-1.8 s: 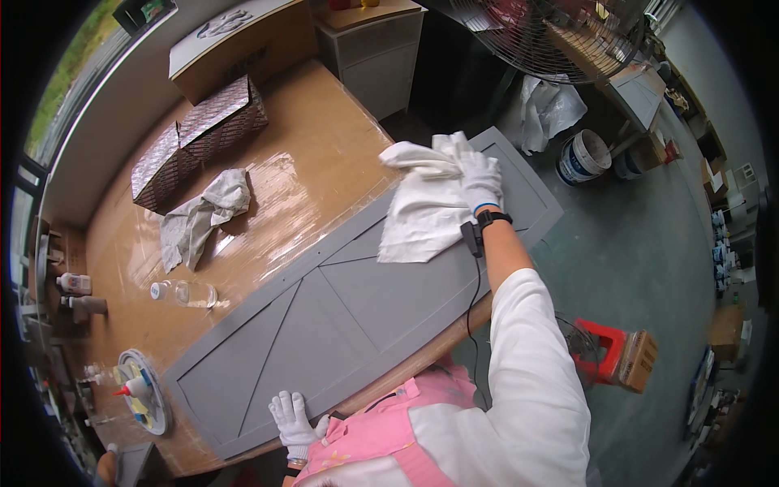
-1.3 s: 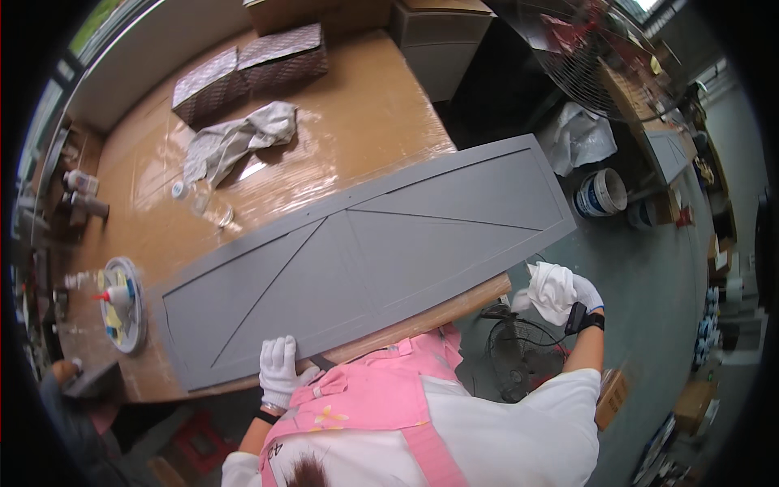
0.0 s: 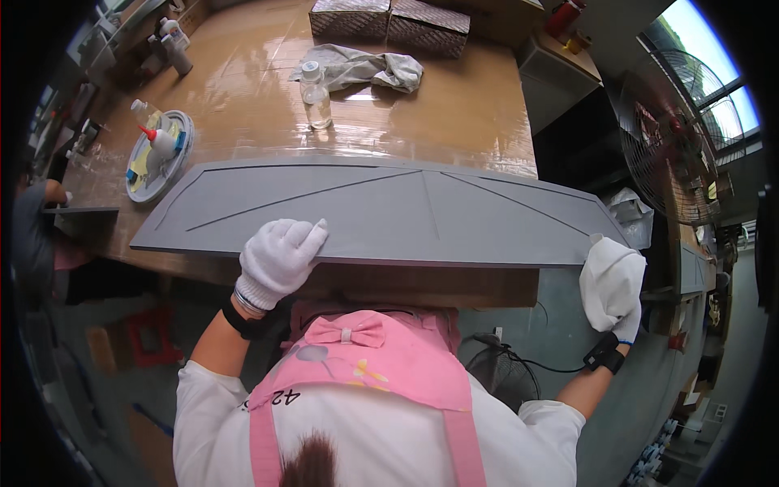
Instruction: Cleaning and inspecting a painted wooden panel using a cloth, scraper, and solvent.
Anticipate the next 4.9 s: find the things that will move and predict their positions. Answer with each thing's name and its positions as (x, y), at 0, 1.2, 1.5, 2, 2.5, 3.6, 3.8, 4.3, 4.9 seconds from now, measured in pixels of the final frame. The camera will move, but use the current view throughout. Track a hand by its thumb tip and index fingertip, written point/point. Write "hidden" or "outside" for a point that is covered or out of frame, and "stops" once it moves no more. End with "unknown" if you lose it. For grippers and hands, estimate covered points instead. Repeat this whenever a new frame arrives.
gray painted wooden panel: (420, 213) (381, 249) (391, 260) (363, 252) (338, 253) (422, 237) (431, 236) (432, 242) (424, 248)
white wiping cloth: (609, 282) (317, 224) (220, 258) (235, 215) (198, 232) (502, 212) (600, 227) (517, 211) (490, 215)
left hand: (311, 255)/(325, 228) (322, 272)/(327, 249) (334, 289)/(333, 260) (285, 286)/(281, 263) (247, 284)/(244, 260) (252, 306)/(231, 267) (241, 299)/(228, 265) (209, 301)/(204, 267) (199, 307)/(197, 273)
right hand: (631, 292)/(624, 282) (313, 226)/(306, 212) (216, 257)/(209, 245) (220, 218)/(222, 205) (192, 236)/(183, 229) (496, 212)/(491, 195) (603, 232)/(607, 230) (541, 206)/(531, 197) (526, 200)/(521, 193)

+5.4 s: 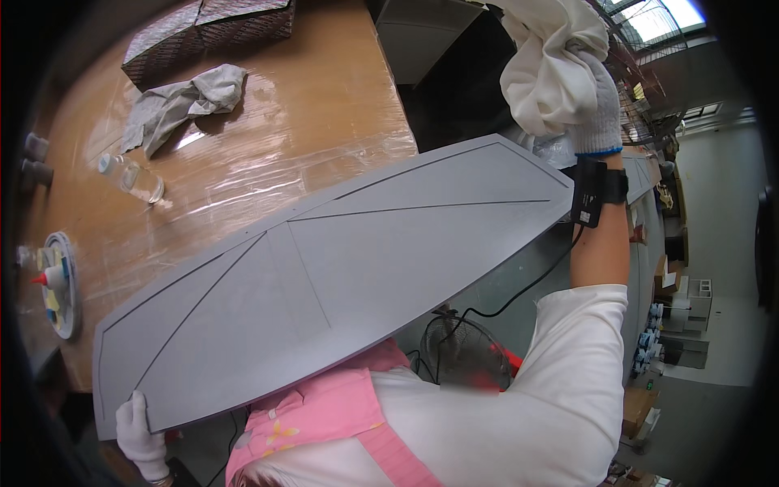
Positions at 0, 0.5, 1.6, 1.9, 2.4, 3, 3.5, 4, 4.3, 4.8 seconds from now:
white wiping cloth: (548, 67) (533, 237) (247, 131) stops
thin metal scraper blade: (197, 139) (197, 139) hidden hidden (175, 130) (458, 237) (484, 190) (475, 180) stops
left hand: (153, 417)/(135, 395) (166, 409)/(147, 385) (199, 424)/(176, 410) (220, 451)/(201, 443) (191, 436)/(173, 424) (212, 341)/(200, 314) (299, 266)/(271, 241) (301, 265)/(279, 240) stops
right hand: (558, 67)/(552, 49) (566, 234)/(544, 217) (186, 153)/(188, 150) (189, 146)/(195, 145) (178, 128)/(186, 120) (458, 246)/(455, 250) (490, 191)/(490, 193) (479, 180)/(483, 181) (475, 186)/(477, 181) (468, 186)/(473, 177)

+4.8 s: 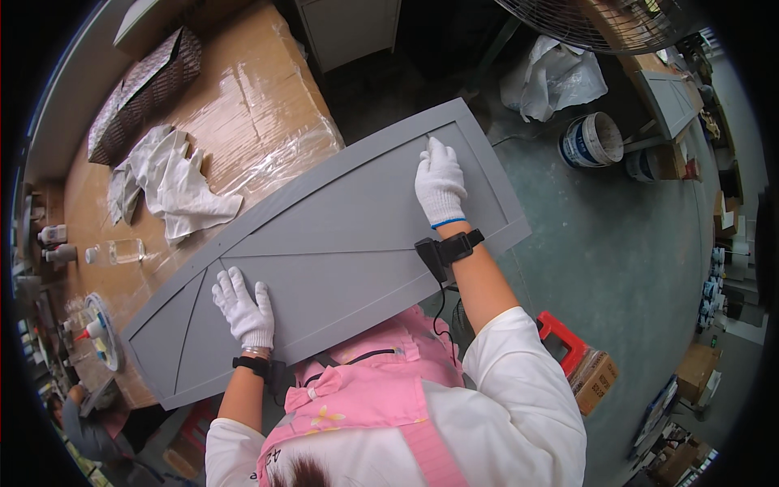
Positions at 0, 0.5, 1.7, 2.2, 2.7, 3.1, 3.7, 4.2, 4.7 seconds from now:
thin metal scraper blade: (430, 142) (407, 154) (416, 147) (407, 152) (439, 147) (473, 177) (463, 172) (467, 158) (436, 141)
right hand: (424, 156)/(430, 142) (408, 168)/(416, 152) (413, 171)/(422, 148) (408, 174)/(411, 153) (440, 163)/(446, 147) (482, 188)/(481, 184) (469, 185)/(469, 179) (473, 168)/(479, 169) (437, 163)/(441, 145)

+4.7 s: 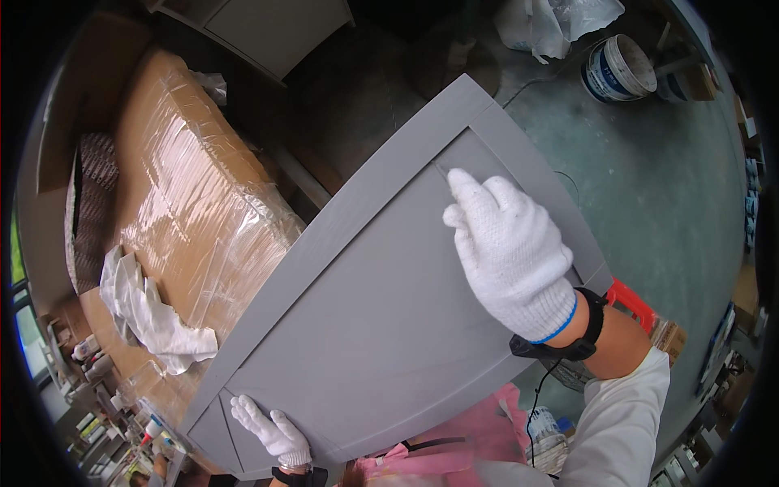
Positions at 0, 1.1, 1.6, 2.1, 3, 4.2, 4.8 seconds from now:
thin metal scraper blade: (444, 174) (394, 205) (433, 190) (436, 173) (414, 187) (409, 174) (517, 127)
right hand: (456, 216)/(455, 180) (417, 255)/(404, 210) (462, 203)/(463, 194) (471, 167)/(471, 168) (447, 175)/(445, 175) (442, 176)/(429, 170) (531, 147)/(529, 137)

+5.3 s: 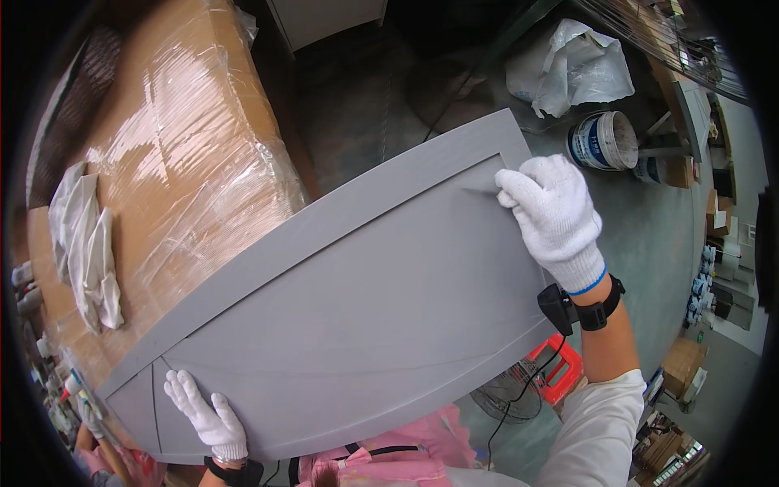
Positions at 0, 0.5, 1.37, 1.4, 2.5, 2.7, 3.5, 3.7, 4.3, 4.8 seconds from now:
thin metal scraper blade: (482, 192) (438, 194) (434, 192) (439, 191) (405, 205) (467, 195) (550, 118) (583, 165) (598, 232) (611, 273)
right hand: (516, 196)/(512, 191) (471, 198)/(467, 197) (467, 195)/(465, 197) (466, 196)/(464, 197) (439, 217)/(434, 206) (475, 208)/(474, 197) (556, 138)/(529, 136) (585, 179)/(561, 174) (602, 239)/(585, 237) (612, 280)/(598, 276)

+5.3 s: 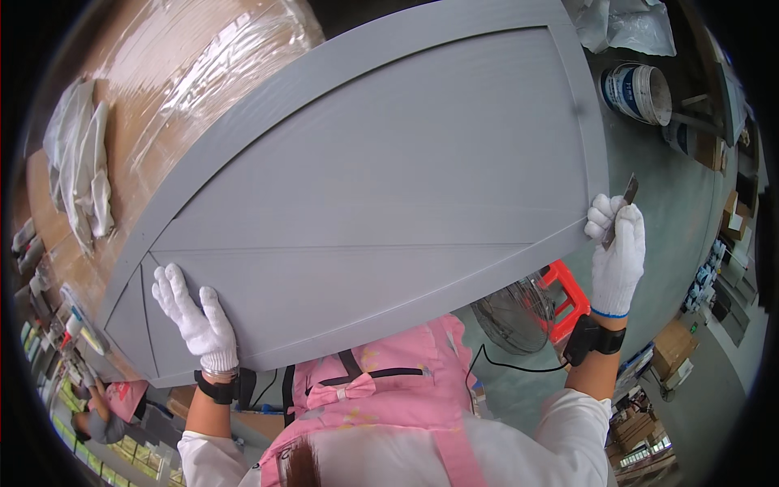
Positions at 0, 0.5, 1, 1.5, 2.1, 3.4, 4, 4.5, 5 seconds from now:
gray painted wooden panel: (225, 286) (224, 288) (273, 254) (360, 200) (378, 191) (281, 181) (292, 193) stops
thin metal scraper blade: (627, 198) (628, 189) hidden hidden hidden (211, 258) (120, 319) (68, 266) (69, 280)
left hand: (203, 289)/(173, 266) (195, 298)/(168, 270) (298, 373)/(278, 350) (233, 376)/(202, 367) (226, 369)/(196, 370) (142, 358)/(135, 357) (169, 387)/(166, 389) (162, 369)/(167, 363) (166, 366)/(173, 363)
right hand: (625, 207)/(613, 205) (621, 205)/(609, 199) (631, 197)/(620, 184) (646, 193)/(644, 180) (641, 190)/(639, 178) (245, 242)/(247, 243) (135, 293)/(144, 292) (81, 244)/(81, 231) (86, 300)/(74, 283)

